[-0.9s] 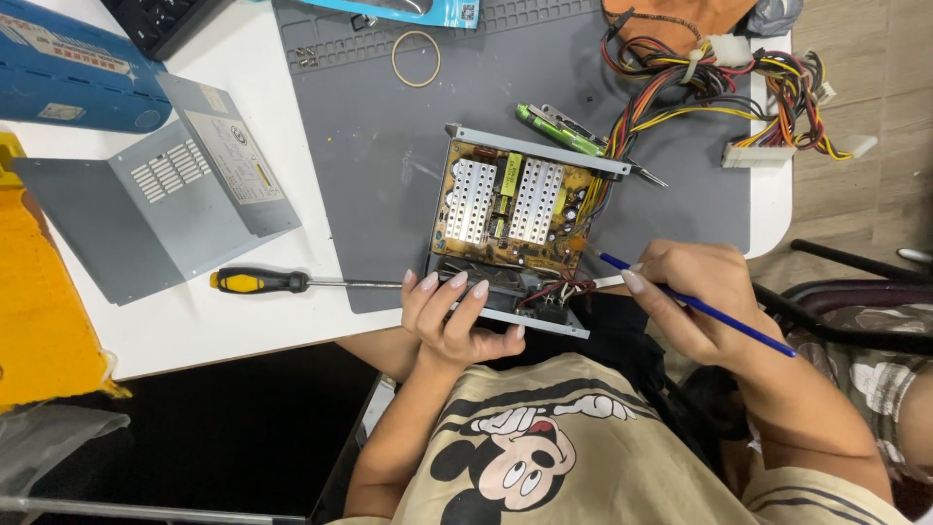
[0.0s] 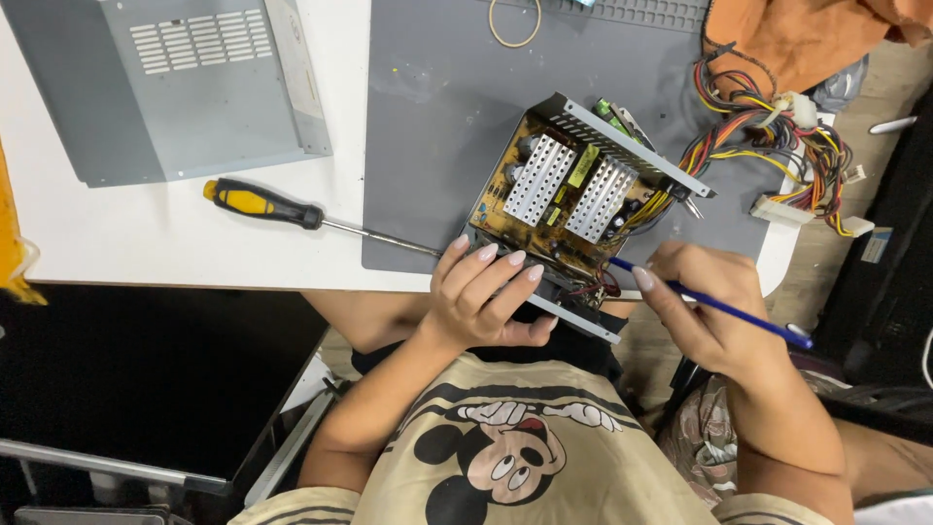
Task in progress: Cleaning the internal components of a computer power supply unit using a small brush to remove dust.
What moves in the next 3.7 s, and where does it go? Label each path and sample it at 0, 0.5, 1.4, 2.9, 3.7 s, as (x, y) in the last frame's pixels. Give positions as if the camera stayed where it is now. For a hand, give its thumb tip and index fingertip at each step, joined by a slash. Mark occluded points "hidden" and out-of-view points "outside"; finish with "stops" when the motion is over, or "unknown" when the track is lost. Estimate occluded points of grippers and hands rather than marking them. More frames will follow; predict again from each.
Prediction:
small blue-handled brush: (703, 298) (701, 335) (719, 306) (721, 290) (742, 285)
open computer power supply unit: (571, 216) (557, 214) (546, 215) (578, 215) (571, 209)
right hand: (643, 276)/(659, 291) (647, 296)/(657, 304) (681, 290)/(691, 285) (680, 261)/(681, 284) (676, 265)/(695, 287)

